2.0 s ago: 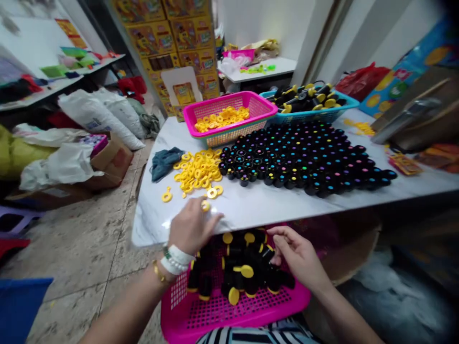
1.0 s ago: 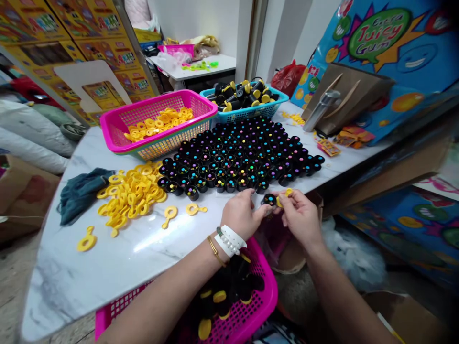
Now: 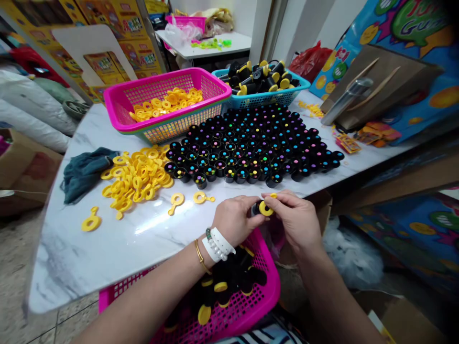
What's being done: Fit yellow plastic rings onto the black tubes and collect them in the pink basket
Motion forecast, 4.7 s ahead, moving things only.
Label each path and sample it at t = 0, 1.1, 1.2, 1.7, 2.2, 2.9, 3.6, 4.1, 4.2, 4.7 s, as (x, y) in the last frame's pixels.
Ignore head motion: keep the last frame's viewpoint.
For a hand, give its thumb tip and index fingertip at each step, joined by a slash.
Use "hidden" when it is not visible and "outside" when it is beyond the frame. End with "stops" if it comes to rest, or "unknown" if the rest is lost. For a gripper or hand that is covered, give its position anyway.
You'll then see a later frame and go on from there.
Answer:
yellow plastic ring: (266, 207) (266, 204) (265, 206) (266, 208) (263, 224) hidden hidden hidden hidden hidden
black tube: (257, 207) (261, 210) (260, 212) (261, 214) (258, 227) hidden hidden hidden hidden hidden
yellow plastic ring: (201, 198) (201, 198) (201, 198) (201, 198) (201, 198) (236, 206) (292, 200) (292, 204) (280, 206) (268, 196)
black tube: (273, 180) (273, 180) (273, 180) (273, 180) (273, 180) (273, 180) (273, 180) (263, 199) stops
left hand: (263, 216)/(264, 203) (269, 217)/(270, 207) (269, 217)/(270, 209) (267, 220)/(268, 209) (264, 235)/(261, 224) (229, 215)/(238, 204) (274, 196)/(269, 181) (268, 206)/(264, 196) (268, 208)/(264, 201) (274, 199)/(269, 200)
right hand: (265, 201)/(264, 198) (271, 200)/(261, 195) (268, 205)/(260, 196) (277, 201)/(264, 204) (262, 222)/(262, 220) (240, 215)/(236, 201) (283, 197)/(283, 182) (289, 206)/(282, 196) (283, 203)/(276, 197) (267, 194)/(267, 195)

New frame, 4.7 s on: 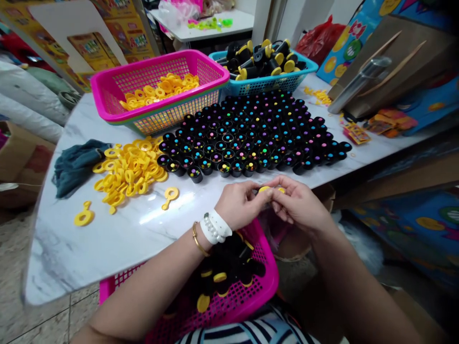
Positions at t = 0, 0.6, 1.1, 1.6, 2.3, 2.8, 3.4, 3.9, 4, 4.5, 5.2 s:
yellow plastic ring: (171, 194) (171, 194) (171, 194) (171, 194) (171, 194) (187, 204) (285, 207) (308, 190) (307, 191) (293, 197) (274, 190)
black tube: (301, 166) (301, 166) (301, 166) (301, 166) (301, 166) (301, 166) (301, 166) (301, 166) (301, 166) (266, 191) (265, 194)
left hand: (273, 193)/(267, 194) (268, 204)/(269, 198) (267, 200)/(268, 201) (270, 201)/(268, 186) (264, 205)/(263, 199) (186, 208)/(186, 204) (273, 199)/(273, 195) (302, 181)/(290, 168) (303, 182)/(290, 170) (276, 200)/(269, 191) (277, 201)/(274, 192)
right hand: (265, 188)/(266, 189) (269, 186)/(276, 187) (267, 188)/(268, 186) (273, 188)/(275, 189) (264, 193)/(264, 193) (233, 225)/(229, 219) (279, 203)/(278, 204) (309, 187)/(303, 170) (309, 188)/(303, 171) (295, 196)/(290, 191) (274, 184)/(277, 186)

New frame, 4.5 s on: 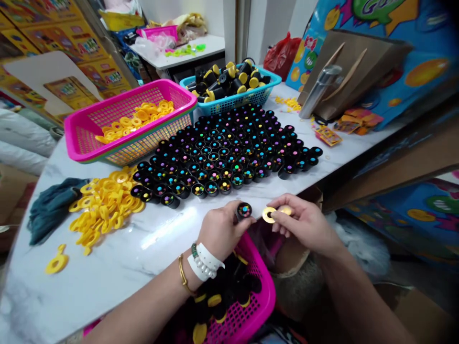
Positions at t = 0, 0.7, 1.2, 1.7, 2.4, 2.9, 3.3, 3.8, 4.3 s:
yellow plastic ring: (270, 214) (248, 210) (250, 210) (252, 213) (249, 211) (245, 208) (249, 208) (249, 206) (250, 215)
left hand: (253, 219)/(247, 210) (254, 221)/(252, 211) (254, 220)/(251, 209) (249, 204)/(249, 214) (253, 219)/(254, 209) (261, 220)/(250, 216) stops
right hand: (269, 214)/(266, 208) (246, 205)/(250, 206) (247, 204)/(253, 204) (248, 206)/(254, 206) (249, 207)/(256, 208) (240, 212)/(248, 209) (243, 213)/(249, 207) (243, 211)/(249, 207) (241, 206)/(252, 211)

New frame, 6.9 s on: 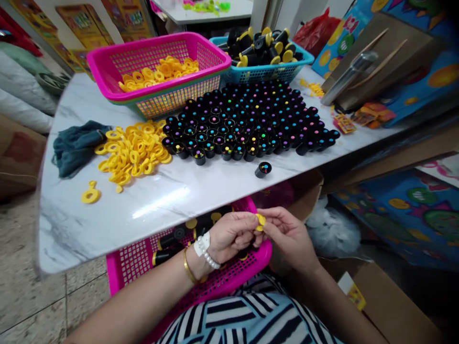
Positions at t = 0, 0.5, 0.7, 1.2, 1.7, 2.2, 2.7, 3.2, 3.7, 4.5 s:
yellow plastic ring: (260, 222) (282, 191) (278, 171) (266, 170) (265, 171) (268, 169) (263, 173) (263, 173) (255, 206) hidden
black tube: (263, 170) (263, 170) (261, 170) (259, 175) (262, 178) (263, 175) (257, 177) (259, 176) (247, 211) hidden
left hand: (262, 219)/(259, 232) (270, 191)/(258, 180) (266, 180)/(258, 164) (265, 179)/(265, 171) (265, 171)/(269, 168) (268, 170)/(269, 176) (271, 180)/(264, 171) (265, 182)/(262, 178) (251, 218)/(250, 203) (190, 189)/(191, 187)
right hand: (262, 225)/(257, 215) (284, 187)/(281, 183) (281, 162)/(277, 163) (267, 163)/(267, 167) (269, 166)/(267, 169) (266, 169)/(264, 166) (266, 169)/(268, 166) (260, 172)/(264, 169) (248, 214)/(250, 203) (237, 211)/(230, 209)

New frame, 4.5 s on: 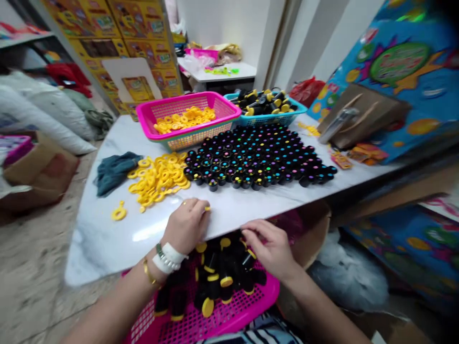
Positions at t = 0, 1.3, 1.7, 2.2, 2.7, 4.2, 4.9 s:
yellow plastic ring: (207, 208) (314, 196) (317, 198) (315, 197) (308, 194) (297, 191) (294, 208)
black tube: hidden (305, 177) (304, 182) (297, 198) (294, 198) (289, 193) (289, 211)
left hand: (206, 212)/(206, 211) (306, 191)/(297, 175) (310, 190)/(298, 182) (299, 205)/(292, 199) (297, 204)/(291, 199) (298, 199)/(295, 191) (288, 217)/(284, 212)
right hand: (248, 235)/(242, 233) (312, 190)/(307, 182) (312, 190)/(309, 185) (317, 196)/(310, 187) (310, 191)/(306, 192) (310, 190)/(303, 188) (291, 206)/(285, 201)

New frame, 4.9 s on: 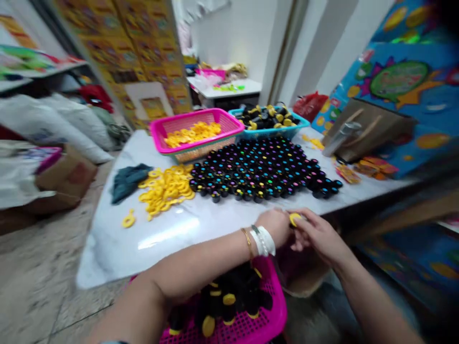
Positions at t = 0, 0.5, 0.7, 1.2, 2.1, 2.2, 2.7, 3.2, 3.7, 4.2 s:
yellow plastic ring: hidden hidden hidden (200, 220) (337, 204) (332, 201) (327, 201) (326, 196) (318, 200) (321, 201)
black tube: hidden hidden hidden hidden (320, 187) (318, 188) (313, 198) (313, 200) (313, 202) (318, 202)
left hand: (289, 229)/(285, 224) (181, 209)/(181, 203) (185, 217)/(189, 217) (191, 227)/(197, 222) (320, 201)/(314, 186) (319, 197)/(312, 184) (314, 205)/(308, 199) (315, 207)/(312, 202) (315, 207)/(313, 203) (318, 194)/(317, 202)
right hand: (291, 218)/(286, 213) (254, 259)/(248, 247) (254, 261)/(248, 254) (208, 242)/(206, 222) (346, 203)/(338, 207) (341, 198)/(333, 205) (332, 197)/(324, 199) (328, 190)/(318, 194) (321, 193)/(316, 198) (321, 192)/(325, 199)

